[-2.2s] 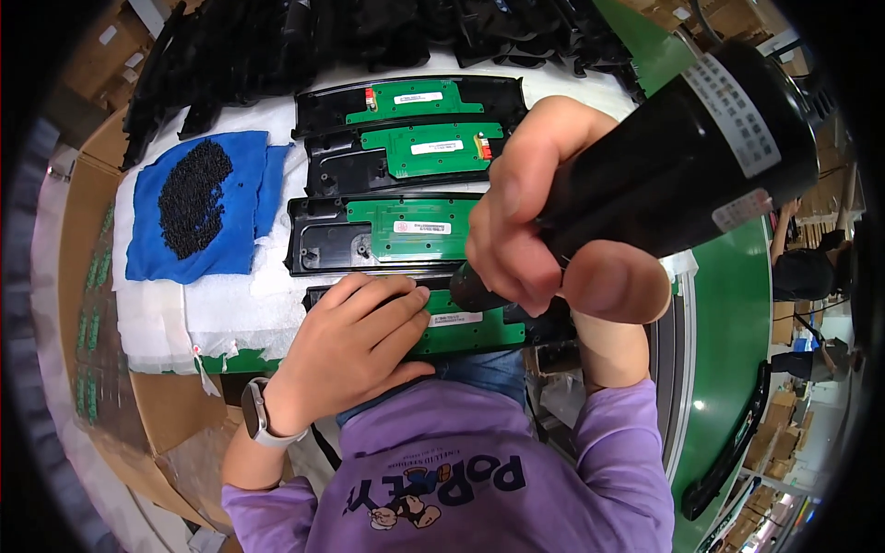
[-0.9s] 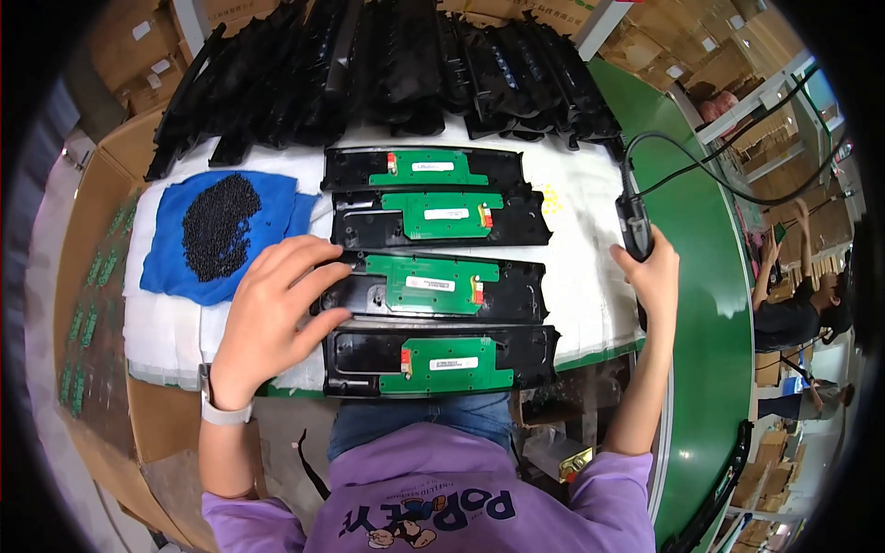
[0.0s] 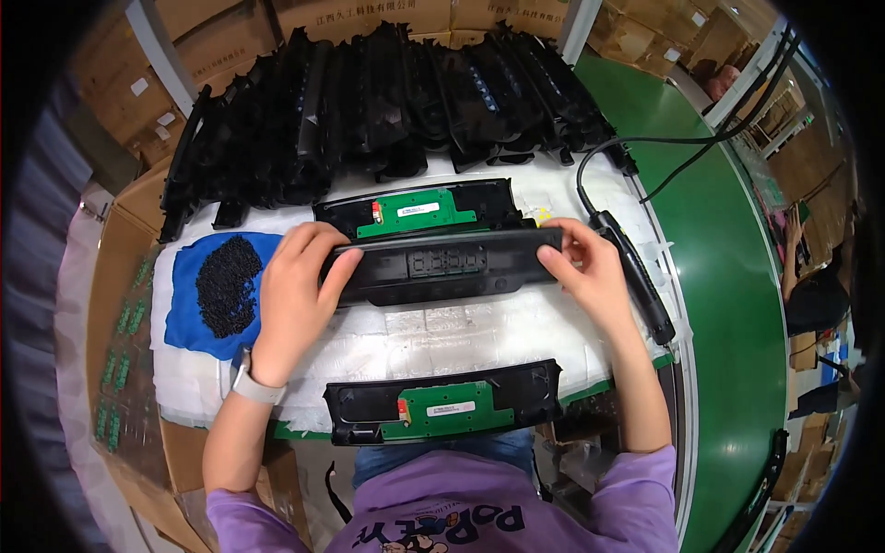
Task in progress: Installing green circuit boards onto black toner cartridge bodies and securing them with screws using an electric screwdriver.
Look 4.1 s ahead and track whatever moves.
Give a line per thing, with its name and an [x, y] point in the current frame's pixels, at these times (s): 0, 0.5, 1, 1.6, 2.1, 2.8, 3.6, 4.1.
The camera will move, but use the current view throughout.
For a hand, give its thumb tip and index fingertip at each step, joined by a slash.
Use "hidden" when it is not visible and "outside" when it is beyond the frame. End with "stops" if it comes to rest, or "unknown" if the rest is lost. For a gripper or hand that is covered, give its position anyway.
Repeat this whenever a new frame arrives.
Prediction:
black housing with green circuit board: [416, 210] [416, 210] [416, 212] [420, 245] [404, 266] [418, 265] [417, 272] [416, 273]
black housing with green circuit board: [442, 265] [423, 271] [422, 290] [422, 290] [422, 290] [425, 299] [421, 305] [420, 306]
left hand: [358, 259]/[343, 246] [345, 291]/[310, 261] [336, 240]/[312, 204] [321, 259]/[307, 215] [291, 253]/[290, 248] [377, 344]/[351, 235] [354, 339]/[363, 244] [349, 337]/[362, 244]
right hand: [542, 258]/[547, 231] [505, 288]/[526, 231] [496, 220]/[504, 169] [510, 219]/[508, 190] [479, 233]/[480, 222] [474, 307]/[471, 228] [483, 319]/[459, 238] [482, 318]/[460, 238]

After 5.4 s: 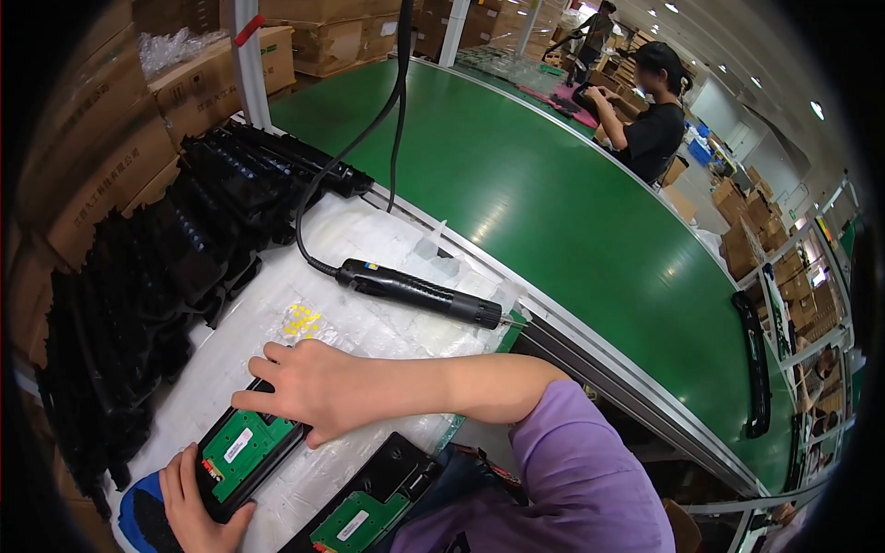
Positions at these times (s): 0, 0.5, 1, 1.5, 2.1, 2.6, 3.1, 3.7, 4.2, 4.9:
black housing with green circuit board: [246, 440] [245, 439] [245, 440] [245, 441] [245, 440] [245, 440] [245, 440] [246, 440] [243, 437] [233, 417]
black housing with green circuit board: [263, 469] [261, 468] [262, 468] [262, 469] [261, 469] [261, 469] [262, 469] [262, 468] [261, 464] [254, 443]
left hand: [246, 509]/[194, 449] [244, 508]/[193, 450] [245, 508]/[193, 449] [244, 507]/[193, 449] [245, 508]/[194, 448] [248, 517]/[189, 450] [245, 507]/[193, 448] [244, 509]/[194, 449] [242, 504]/[192, 446] [224, 502]/[178, 448]
right hand: [316, 436]/[245, 400] [313, 435]/[243, 400] [313, 435]/[243, 400] [312, 437]/[243, 400] [312, 435]/[242, 400] [313, 436]/[242, 399] [313, 437]/[242, 399] [309, 436]/[246, 399] [311, 428]/[243, 394] [303, 407]/[241, 368]

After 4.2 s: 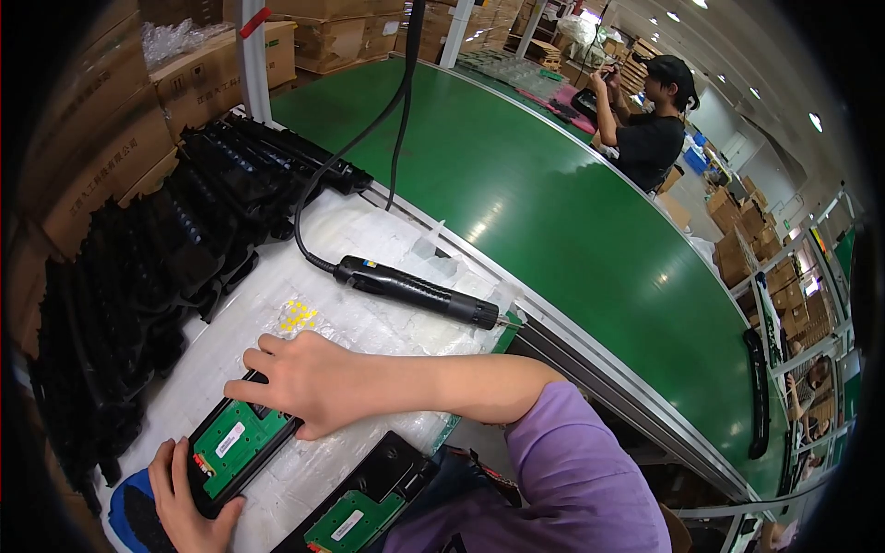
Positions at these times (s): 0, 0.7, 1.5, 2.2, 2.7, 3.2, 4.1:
black housing with green circuit board: [236, 435] [227, 414] [223, 407] [213, 389] [219, 382] stops
black housing with green circuit board: [254, 463] [248, 442] [246, 432] [237, 418] stops
black housing with green circuit board: hidden hidden hidden hidden [544, 187] [541, 187] [491, 226]
left hand: [235, 504]/[184, 444] [216, 501]/[170, 446] [207, 498]/[170, 446] [199, 487]/[163, 437] [199, 492]/[162, 450] [209, 491]/[178, 456] [225, 494]/[202, 467]
right hand: [305, 427]/[238, 392] [298, 406]/[236, 365] [294, 396]/[238, 354] [280, 380]/[228, 334] [439, 251]/[436, 228] [573, 196]/[569, 170] [513, 257]/[506, 202]

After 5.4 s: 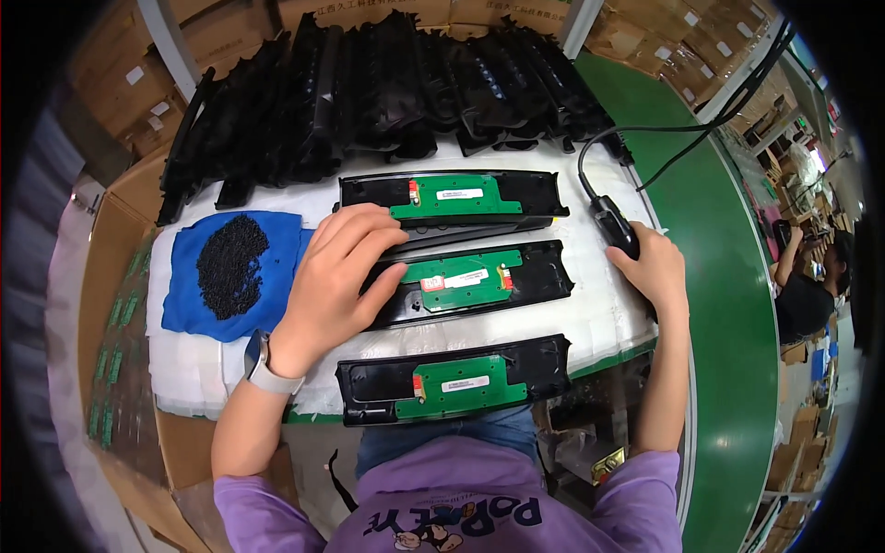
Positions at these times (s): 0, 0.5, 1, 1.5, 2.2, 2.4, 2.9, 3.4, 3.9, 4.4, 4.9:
black electric screwdriver: [626, 252] [677, 208] [584, 135] [579, 153] [576, 159] [578, 160] [551, 135] [577, 140] [654, 164] [602, 161] [592, 165]
left hand: [397, 267]/[398, 238] [402, 276]/[404, 254] [420, 309]/[434, 279] [425, 315]/[436, 283] [426, 317]/[439, 285] [427, 317]/[440, 285] [427, 310]/[436, 284] [429, 310]/[437, 284] [432, 302]/[426, 292] [432, 297]/[429, 284] [428, 304]/[428, 292]
right hand: [615, 254]/[632, 234] [736, 191]/[679, 133] [700, 123]/[512, 93] [691, 150]/[537, 98] [693, 163]/[535, 112] [694, 168]/[534, 114] [650, 115]/[493, 116] [670, 121]/[519, 115] [709, 161]/[556, 128] [702, 157]/[537, 133] [698, 164]/[527, 137]

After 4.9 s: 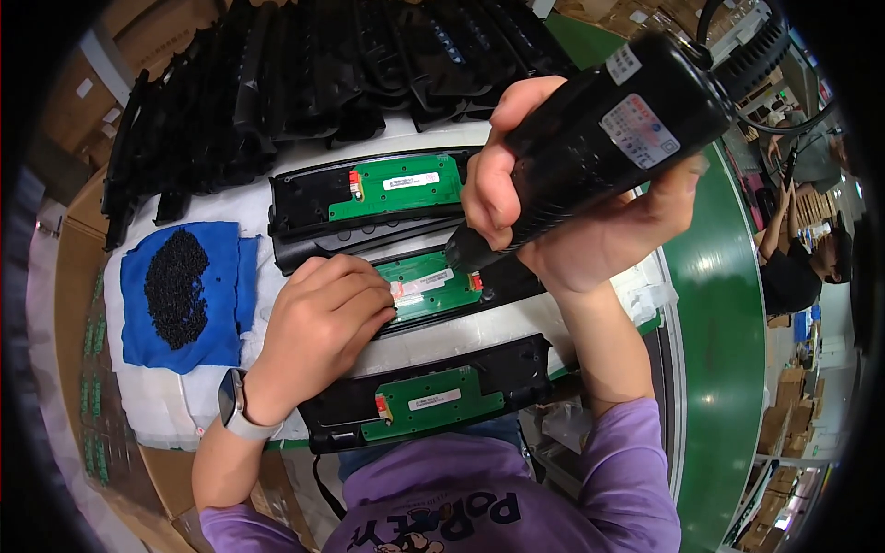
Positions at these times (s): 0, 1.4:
black electric screwdriver: [588, 152] [600, 189]
left hand: [385, 314]/[383, 302] [385, 297]/[389, 281]
right hand: [724, 154]/[491, 111] [778, 172]/[589, 84]

